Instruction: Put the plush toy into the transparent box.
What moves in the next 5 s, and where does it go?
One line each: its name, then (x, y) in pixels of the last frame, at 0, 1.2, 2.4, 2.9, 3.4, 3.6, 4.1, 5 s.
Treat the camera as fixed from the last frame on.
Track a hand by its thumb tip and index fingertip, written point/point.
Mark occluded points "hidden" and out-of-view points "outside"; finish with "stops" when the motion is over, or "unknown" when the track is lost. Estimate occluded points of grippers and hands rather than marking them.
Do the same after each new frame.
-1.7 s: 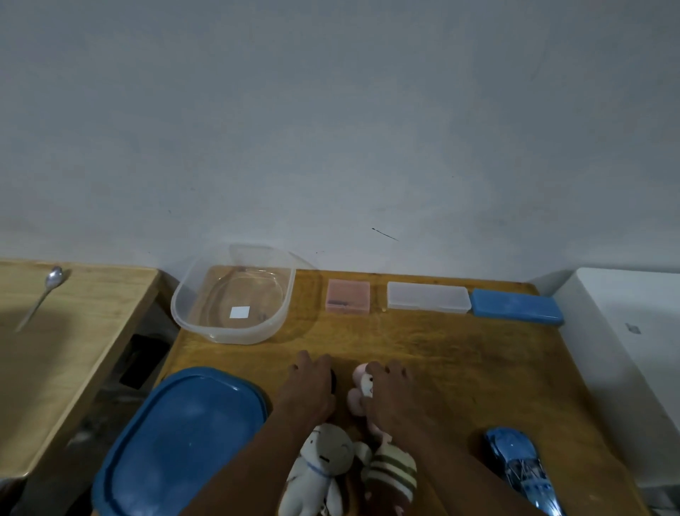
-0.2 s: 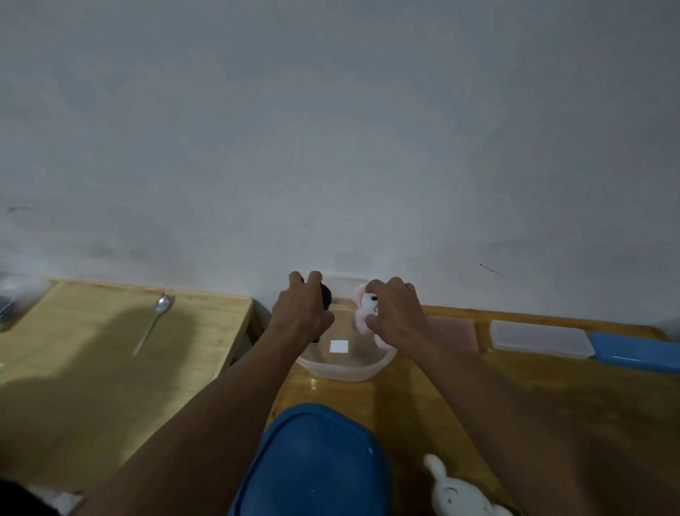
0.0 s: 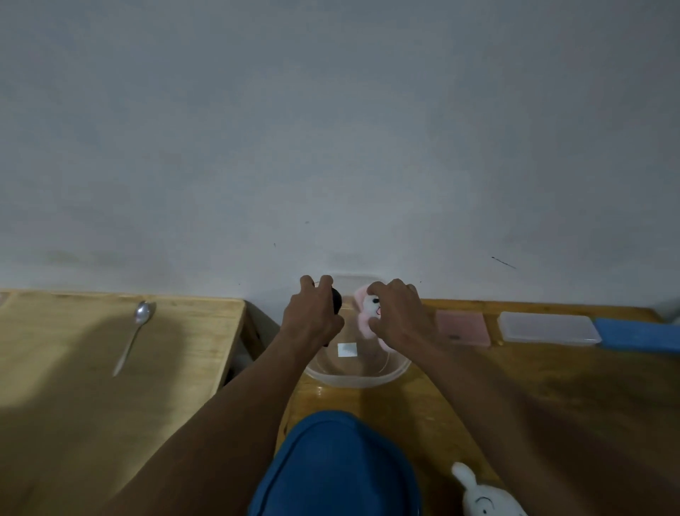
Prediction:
white plush dog: (489, 503) (489, 503) outside outside outside (408, 479) (325, 359) (337, 335)
striped plush toy: hidden hidden outside outside outside (483, 467) (385, 357) (369, 337)
left hand: (340, 317)/(328, 285) (356, 324)/(347, 306) outside/(505, 484) outside/(501, 498) outside/(454, 482) (429, 508)/(399, 437) (336, 386)/(314, 329) (346, 347)/(329, 310)
right hand: (371, 320)/(370, 292) (387, 317)/(388, 303) outside/(570, 499) outside/(554, 509) outside/(537, 486) (472, 495)/(485, 430) (375, 376)/(388, 327) (357, 347)/(371, 308)

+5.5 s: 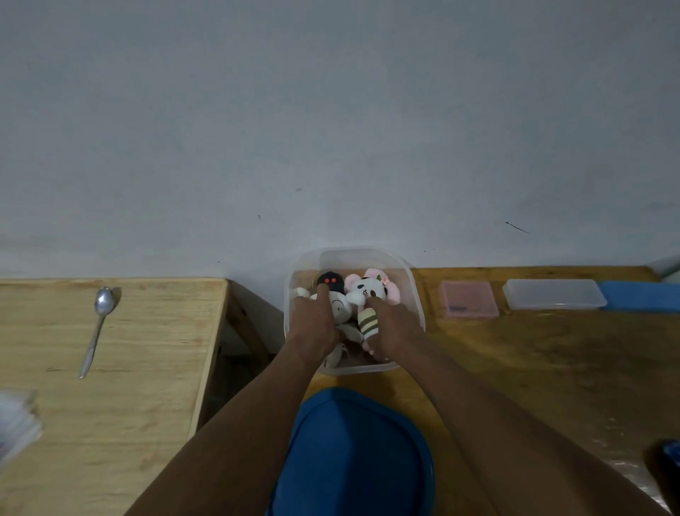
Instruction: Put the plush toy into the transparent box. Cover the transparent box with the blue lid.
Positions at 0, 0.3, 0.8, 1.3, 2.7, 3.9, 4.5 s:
blue plastic lid: (352, 463) (352, 463) (352, 463) (352, 463) (351, 500) (373, 387) (351, 310)
left hand: (341, 330)/(323, 289) (337, 334)/(318, 284) (324, 345)/(320, 323) (302, 441)/(296, 411) outside (319, 482)/(272, 404) (297, 346)/(276, 296)
right hand: (364, 331)/(366, 302) (358, 339)/(366, 300) (376, 359)/(385, 324) (384, 443)/(393, 400) outside (475, 429)/(479, 374) (419, 334)/(415, 303)

